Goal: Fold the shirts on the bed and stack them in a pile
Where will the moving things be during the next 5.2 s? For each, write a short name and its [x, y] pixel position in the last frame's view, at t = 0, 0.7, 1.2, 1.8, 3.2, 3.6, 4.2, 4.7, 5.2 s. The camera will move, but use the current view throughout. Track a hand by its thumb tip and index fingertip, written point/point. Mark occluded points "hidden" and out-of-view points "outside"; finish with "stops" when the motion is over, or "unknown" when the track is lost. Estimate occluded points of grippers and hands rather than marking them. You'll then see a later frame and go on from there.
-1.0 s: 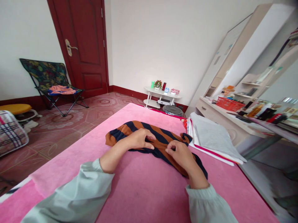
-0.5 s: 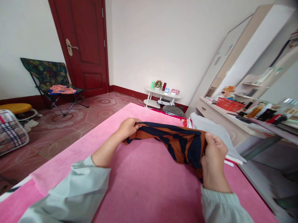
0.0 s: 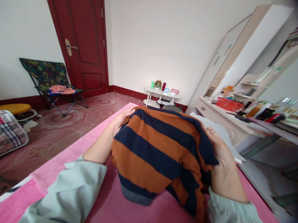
orange and navy striped shirt: [163, 155] [150, 152] [156, 157] [152, 154] [168, 136] [164, 137] [157, 155] [161, 141] [159, 143]
left hand: [137, 113]/[141, 110] [137, 119]/[137, 117] [143, 146]/[149, 136] [132, 113]/[133, 110] unknown

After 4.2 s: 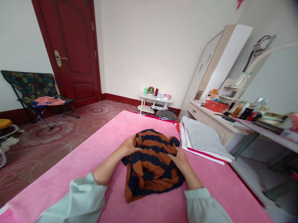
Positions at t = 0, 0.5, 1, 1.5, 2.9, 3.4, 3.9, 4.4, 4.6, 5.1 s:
orange and navy striped shirt: [153, 162] [154, 147] [153, 149] [143, 148] [149, 163] [147, 166] [143, 164] [145, 159] stops
left hand: [141, 149]/[139, 138] [136, 105]/[135, 103] [140, 160]/[143, 159] [130, 145]/[131, 142] [101, 180]/[113, 174] [78, 157]/[92, 150] [102, 156]/[103, 154] [131, 128]/[128, 125] [124, 122]/[123, 118] [127, 120]/[128, 117]
right hand: [168, 153]/[168, 148] [189, 120]/[192, 116] [172, 169]/[172, 163] [147, 171]/[142, 164] [191, 187]/[190, 169] [221, 211]/[209, 190] [185, 178]/[183, 176] [169, 155]/[167, 157] stops

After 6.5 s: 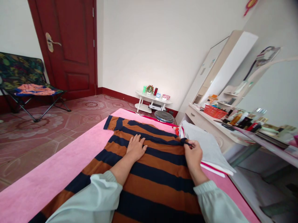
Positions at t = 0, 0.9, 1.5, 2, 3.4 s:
orange and navy striped shirt: [142, 167] [142, 168] [142, 167] [143, 164] [148, 164]
left hand: [146, 145]/[145, 138] [146, 145]/[145, 138] [146, 145]/[145, 138] [146, 145]/[145, 138] [138, 123]/[138, 117]
right hand: [184, 146]/[184, 145] [175, 140]/[172, 140] [182, 140]/[183, 139] [170, 137]/[169, 136] [167, 132]/[170, 127]

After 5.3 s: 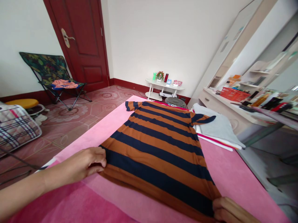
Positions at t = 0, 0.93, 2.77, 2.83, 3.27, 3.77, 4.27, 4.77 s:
orange and navy striped shirt: [158, 146] [157, 144] hidden hidden hidden [158, 150] [159, 140] [160, 139]
left hand: [103, 168]/[103, 171] [121, 178]/[120, 177] unknown

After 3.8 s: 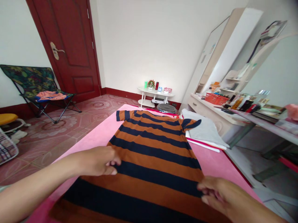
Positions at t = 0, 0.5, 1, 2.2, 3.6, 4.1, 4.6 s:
orange and navy striped shirt: [151, 158] [152, 147] [153, 146] [150, 146] [151, 155] [156, 153] [160, 149]

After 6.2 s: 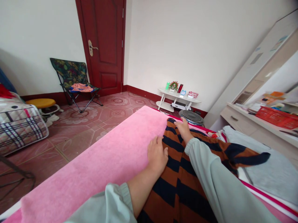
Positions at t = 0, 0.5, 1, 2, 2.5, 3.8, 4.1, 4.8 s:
orange and navy striped shirt: [184, 170] [183, 172] [186, 171] [186, 172] [191, 170] [189, 172] [193, 180] [197, 197]
left hand: [166, 148]/[163, 138] [166, 151]/[171, 151] [166, 151]/[171, 151] [166, 151]/[172, 152] [164, 152]/[168, 152] [171, 155]/[171, 152] [180, 162]/[177, 150] [171, 146]/[173, 147]

